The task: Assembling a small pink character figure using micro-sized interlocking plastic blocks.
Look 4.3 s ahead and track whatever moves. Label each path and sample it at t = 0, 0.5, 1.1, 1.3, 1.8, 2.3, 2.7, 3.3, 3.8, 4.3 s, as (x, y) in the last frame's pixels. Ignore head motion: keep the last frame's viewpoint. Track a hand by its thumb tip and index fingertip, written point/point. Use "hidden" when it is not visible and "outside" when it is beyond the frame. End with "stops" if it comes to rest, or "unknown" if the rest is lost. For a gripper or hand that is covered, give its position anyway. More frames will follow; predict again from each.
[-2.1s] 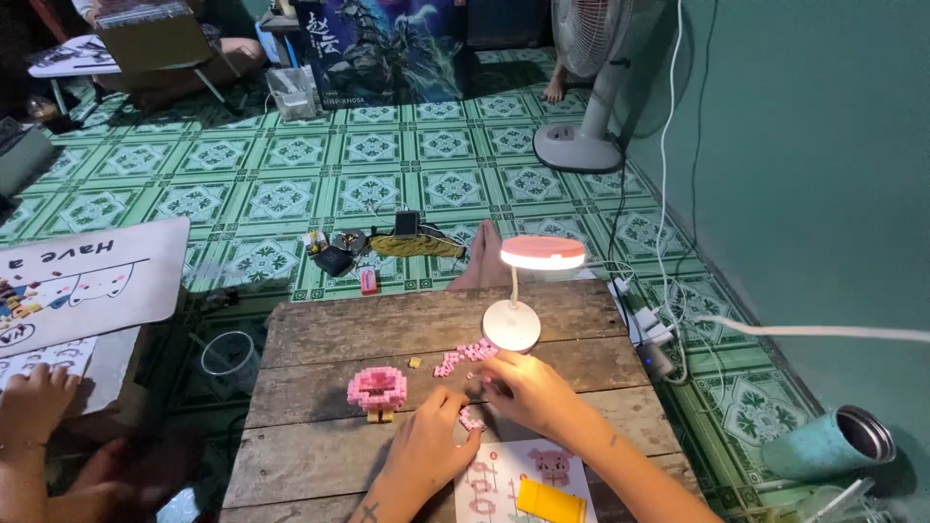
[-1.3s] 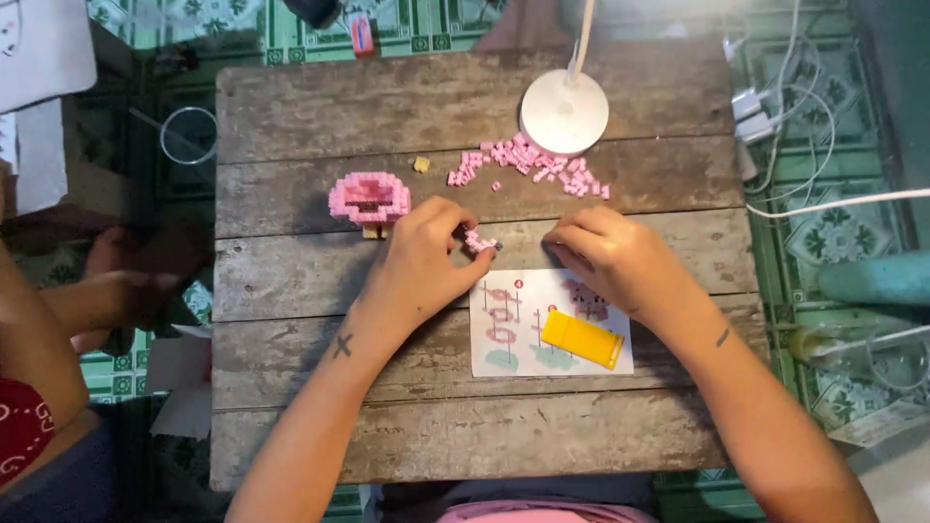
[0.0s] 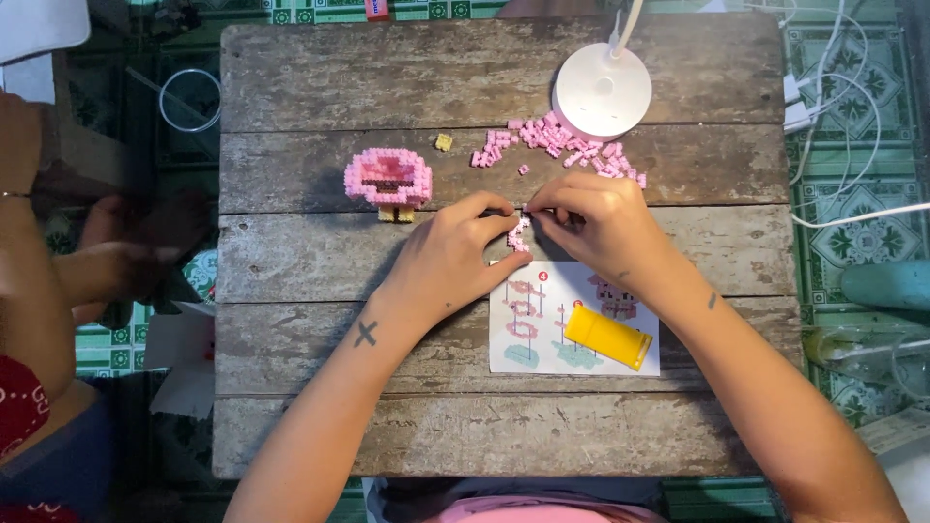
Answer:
left hand: (523, 254)/(515, 225) (522, 255)/(515, 225) (520, 260)/(509, 230) (525, 263)/(490, 246) (525, 261)/(524, 206) (524, 265)/(523, 222) (532, 260)/(527, 216) stops
right hand: (544, 213)/(535, 209) (544, 214)/(537, 210) (523, 172)/(517, 169) (492, 165)/(477, 154) (554, 185)/(541, 178) (571, 229)/(564, 224) (581, 234)/(564, 224) (547, 218)/(544, 214) stops

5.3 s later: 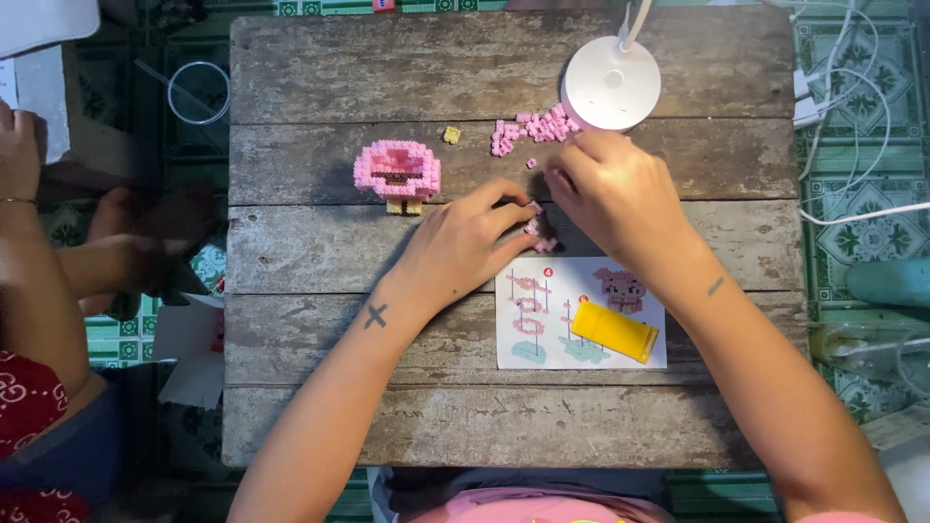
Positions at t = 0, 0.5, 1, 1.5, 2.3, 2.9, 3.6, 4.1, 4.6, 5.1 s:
right hand: (560, 174)/(568, 171) (567, 218)/(558, 212) (572, 216)/(561, 210) (565, 217)/(555, 209) (554, 216)/(547, 212) (583, 152)/(585, 143) (583, 211)/(582, 208) (564, 212)/(560, 210) (565, 217)/(560, 211) (565, 217)/(555, 216)

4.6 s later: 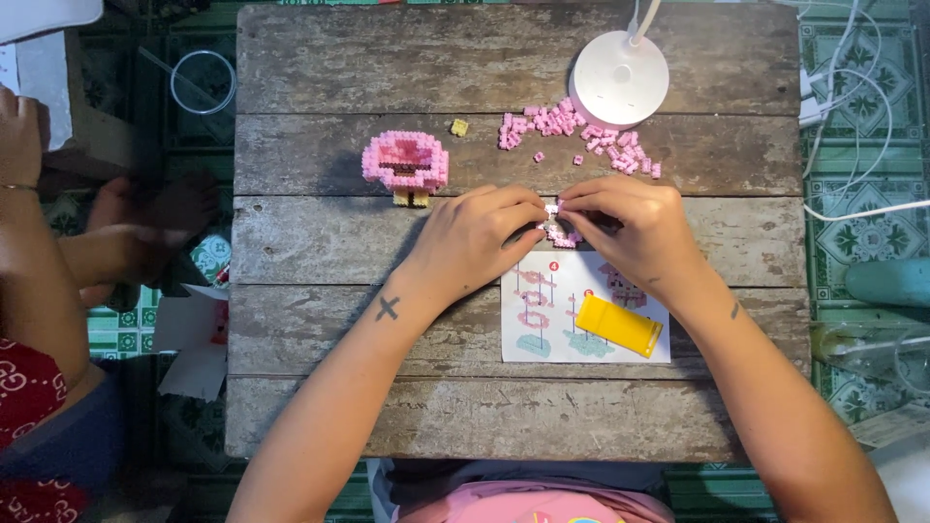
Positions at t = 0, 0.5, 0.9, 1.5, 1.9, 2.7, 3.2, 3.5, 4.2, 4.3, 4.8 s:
right hand: (569, 212)/(564, 206) (568, 212)/(559, 212) (586, 173)/(581, 165) (577, 209)/(576, 207) (571, 203)/(574, 205) (605, 152)/(599, 149) (598, 189)/(600, 182) (596, 208)/(583, 201) (581, 206)/(573, 198) (580, 208)/(573, 200) (587, 148)/(602, 146)

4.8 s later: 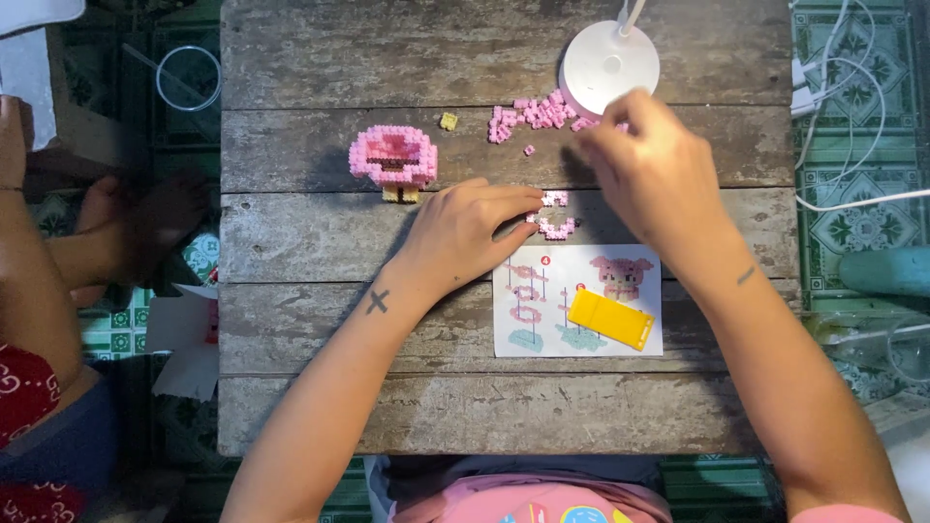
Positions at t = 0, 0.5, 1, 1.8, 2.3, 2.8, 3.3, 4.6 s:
right hand: (579, 141)/(595, 139) (592, 130)/(603, 122) (594, 139)/(589, 139) (600, 180)/(594, 175) (603, 182)/(603, 178) (596, 220)/(589, 213) (600, 226)/(591, 217) (580, 209)/(576, 205)

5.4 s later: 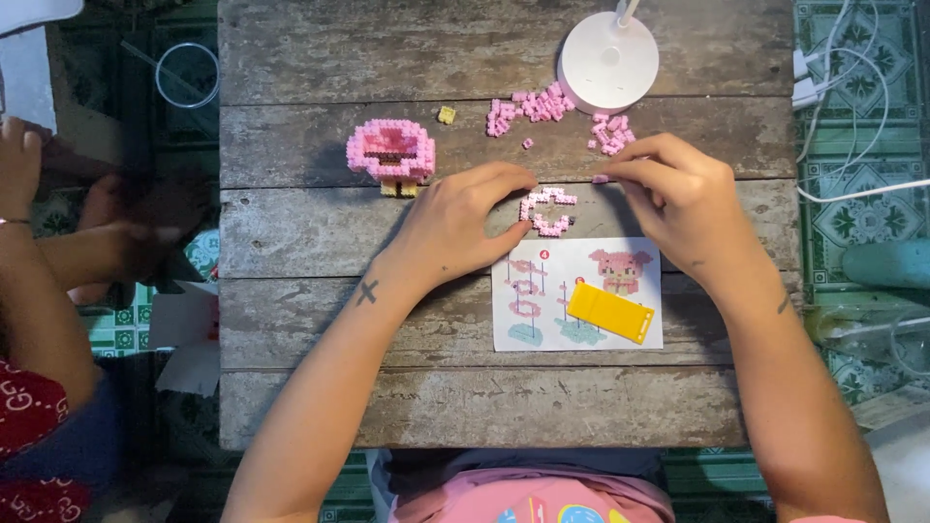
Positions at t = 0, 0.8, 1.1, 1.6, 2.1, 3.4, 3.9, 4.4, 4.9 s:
tiny pink brick: (600, 179) (591, 183) (593, 186) (590, 197) (574, 197) (568, 201) (567, 202) hidden hidden
left hand: (522, 224)/(533, 185) (544, 234)/(560, 188) (545, 236)/(557, 191) (542, 235)/(551, 183) (545, 229)/(551, 166) (547, 201)/(548, 180) (548, 202)/(547, 181) (549, 205)/(547, 183) (550, 208)/(556, 187)
right hand: (623, 170)/(603, 168) (603, 191)/(593, 180) (605, 190)/(594, 179) (597, 199)/(590, 185) (582, 207)/(583, 189) (574, 211)/(577, 192) (574, 213)/(577, 192) (571, 212)/(575, 192) (573, 206)/(571, 183)

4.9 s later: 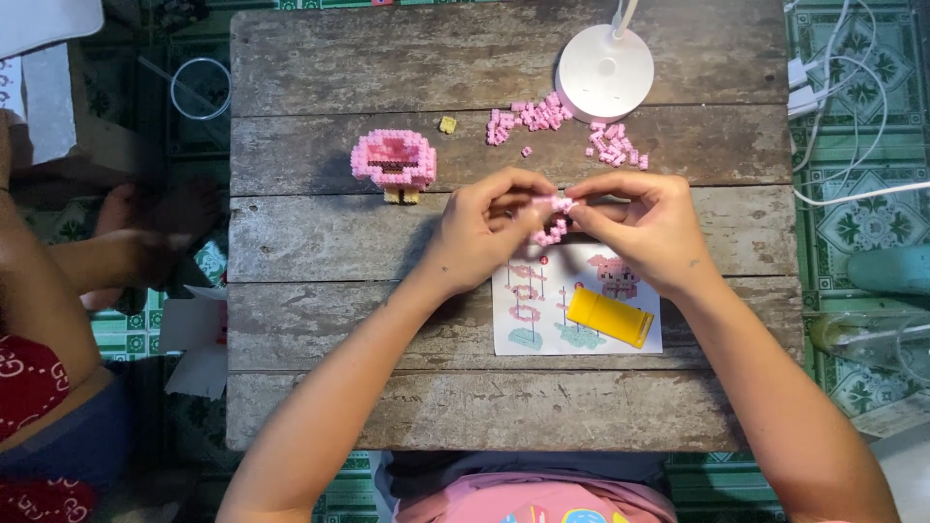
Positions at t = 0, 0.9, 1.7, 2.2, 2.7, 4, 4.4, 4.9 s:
left hand: (546, 214)/(553, 194) (504, 210)/(521, 202) (517, 199)/(522, 193) (514, 165)/(512, 159) (513, 173)/(515, 165) (541, 205)/(548, 178) (549, 210)/(554, 186) (551, 211)/(550, 189)
right hand: (569, 213)/(567, 190) (590, 205)/(582, 200) (607, 154)/(607, 147) (601, 159)/(604, 149) (611, 148)/(610, 148) (571, 204)/(572, 185) stops

